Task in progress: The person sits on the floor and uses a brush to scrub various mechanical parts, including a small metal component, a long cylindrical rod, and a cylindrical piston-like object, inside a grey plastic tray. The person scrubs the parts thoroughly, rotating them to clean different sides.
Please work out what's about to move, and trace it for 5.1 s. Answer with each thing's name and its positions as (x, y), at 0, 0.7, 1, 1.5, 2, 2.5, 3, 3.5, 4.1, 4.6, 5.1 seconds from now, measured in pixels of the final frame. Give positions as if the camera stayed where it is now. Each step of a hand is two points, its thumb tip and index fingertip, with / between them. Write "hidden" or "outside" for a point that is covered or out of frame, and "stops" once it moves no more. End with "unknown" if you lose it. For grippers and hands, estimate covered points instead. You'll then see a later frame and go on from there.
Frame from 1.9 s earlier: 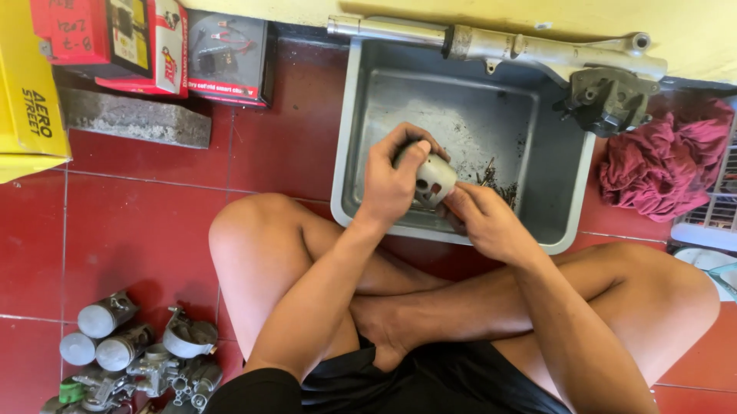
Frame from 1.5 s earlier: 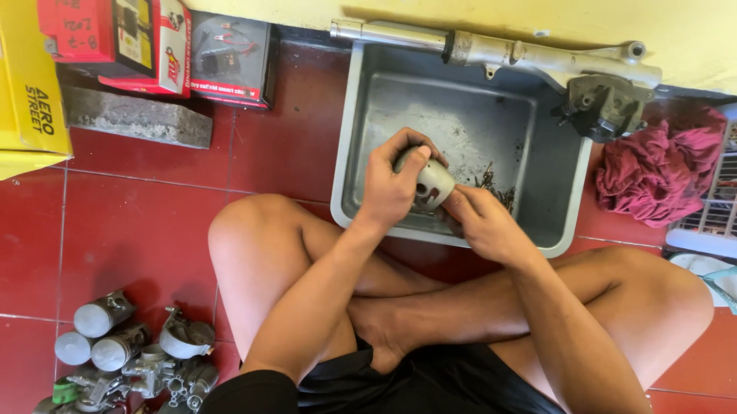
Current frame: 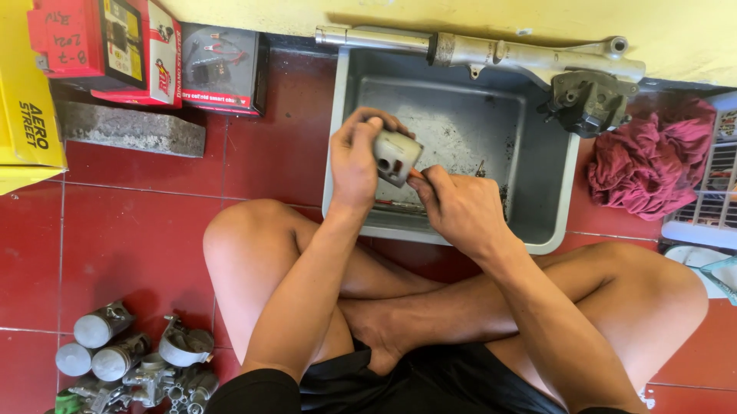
grey metal piston: (395, 156) (372, 148) (282, 118) (401, 151) (391, 148) (412, 160) (416, 174) (417, 172) (409, 156) (397, 143) (287, 103)
orange-handled paintbrush: (419, 176) (411, 173) (472, 162) (480, 142) (451, 163) (465, 151) (446, 165) (448, 162) (440, 175) (426, 169) (504, 127)
left hand: (379, 120)/(395, 132) (351, 110)/(366, 122) (249, 96)/(268, 83) (385, 117)/(405, 119) (382, 116)/(398, 120) (396, 118)/(425, 135) (395, 130)/(419, 132) (403, 134)/(424, 126) (403, 117)/(415, 136) (383, 103)/(398, 118) (264, 92)/(300, 83)
right hand: (418, 180)/(431, 185) (423, 184)/(424, 186) (492, 175)/(481, 201) (474, 164)/(485, 155) (461, 174)/(466, 168) (480, 162)/(474, 157) (454, 173)/(448, 172) (457, 172)/(452, 161) (445, 188)/(446, 175) (441, 181)/(435, 169) (523, 151)/(521, 142)

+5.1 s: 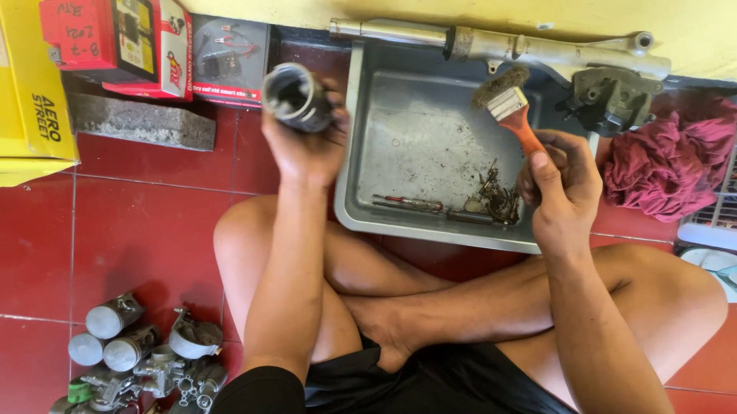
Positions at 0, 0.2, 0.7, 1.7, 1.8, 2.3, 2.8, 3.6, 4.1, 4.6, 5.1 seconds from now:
grey metal piston: (298, 99) (374, 104) (392, 116) (443, 157) (443, 156) (476, 160) (435, 123) (384, 102) (377, 91) (372, 86) (386, 93)
orange-handled paintbrush: (521, 127) (497, 122) (436, 163) (480, 184) (481, 183) (531, 176) (540, 153) (461, 165) (449, 94) (433, 131) (416, 169)
left hand: (275, 87)/(311, 78) (346, 80)/(393, 95) (365, 108)/(402, 121) (454, 162)/(444, 119) (452, 161)/(441, 117) (481, 186)/(470, 127) (438, 125)/(416, 92) (412, 118)/(384, 73) (408, 104)/(374, 63) (396, 97)/(360, 59) (406, 110)/(385, 67)
right hand: (540, 152)/(537, 142) (509, 159)/(523, 145) (446, 194)/(441, 169) (481, 195)/(471, 169) (480, 196)/(472, 169) (536, 191)/(530, 175) (570, 169)/(557, 172) (480, 194)/(452, 158) (452, 116)/(451, 93) (409, 119)/(409, 109) (434, 168)/(416, 167)

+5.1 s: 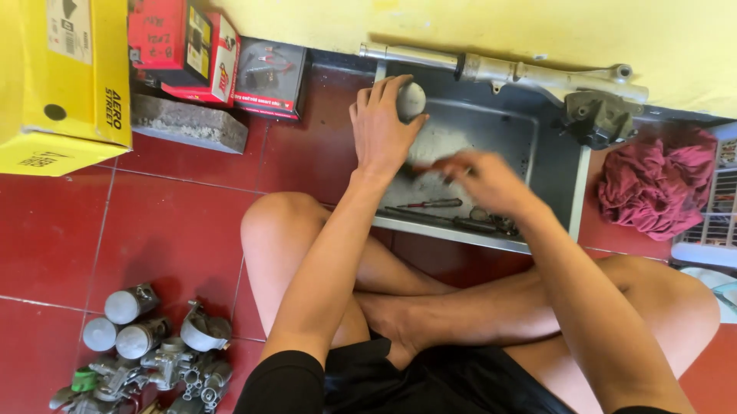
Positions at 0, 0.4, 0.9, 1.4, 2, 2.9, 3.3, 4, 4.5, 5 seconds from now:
orange-handled paintbrush: (432, 169) (436, 163) (406, 193) (538, 137) (506, 143) (441, 167) (503, 187) (498, 167) (495, 173) (383, 160)
small red screwdriver: (432, 204) (432, 204) (466, 205) (499, 207) (459, 189) (433, 213) (424, 212) (445, 218) stops
left hand: (425, 118)/(409, 79) (416, 118)/(422, 89) (399, 112)/(415, 93) (458, 207)/(467, 191) (427, 175)/(425, 176) (411, 192)/(407, 190) (398, 200)/(394, 191) (420, 200)/(418, 199) (278, 194)/(255, 168) (189, 368)/(143, 370)
right hand: (449, 168)/(432, 168) (437, 185)/(436, 184) (423, 203)/(404, 198) (559, 135)/(546, 131) (517, 141)/(518, 139) (459, 166)/(460, 161) (517, 180)/(531, 184) (528, 181)/(527, 170) (512, 183)/(510, 175) (400, 169)/(401, 184)

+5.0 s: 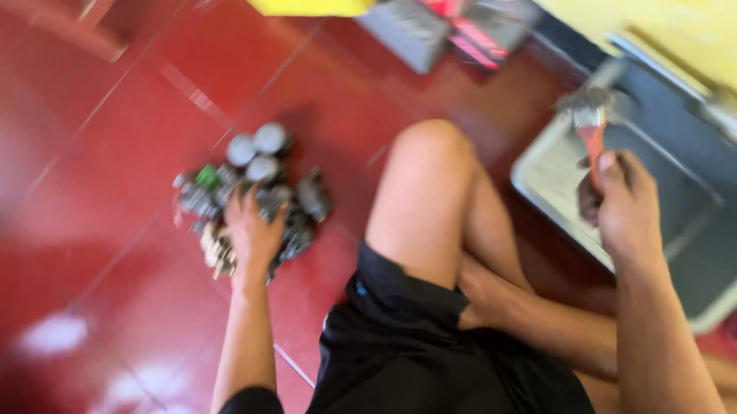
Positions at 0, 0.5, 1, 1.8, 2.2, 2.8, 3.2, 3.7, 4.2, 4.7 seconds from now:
orange-handled paintbrush: (592, 138) (307, 151) (306, 157) (690, 226) (685, 258) outside outside outside outside outside
stained metal piston: (264, 170) (264, 170) (270, 155) (329, 165) (536, 192) outside outside outside (712, 170) outside
left hand: (284, 206)/(256, 184) (272, 217)/(253, 194) (289, 167)/(252, 148) (316, 170)/(292, 128) (528, 208)/(521, 126) outside outside outside outside outside
right hand: (605, 153)/(588, 169) (306, 171)/(314, 159) (301, 178)/(311, 167) (733, 265)/(729, 256) (720, 280)/(709, 279) outside outside outside outside outside

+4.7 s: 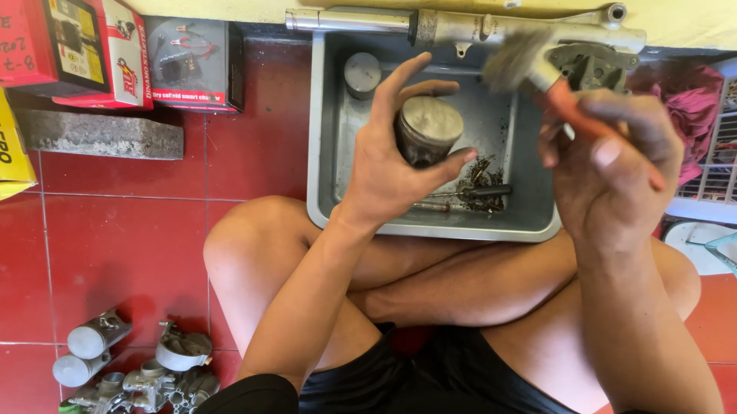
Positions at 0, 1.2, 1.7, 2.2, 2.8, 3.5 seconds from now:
orange-handled paintbrush: (568, 103) (516, 157) (475, 167) (487, 157) (456, 179) (476, 152)
stained metal piston: (427, 131) (426, 129) (421, 133) (394, 116) (418, 126) (403, 123)
left hand: (476, 155)/(424, 59) (463, 147)/(436, 101) (454, 153)/(432, 102) (427, 138)/(401, 84) (441, 143)/(424, 97) (443, 140)/(410, 94)
right hand: (600, 143)/(593, 107) (529, 180)/(531, 173) (475, 198)/(477, 181) (492, 184)/(487, 165) (462, 210)/(460, 190) (482, 178)/(475, 165)

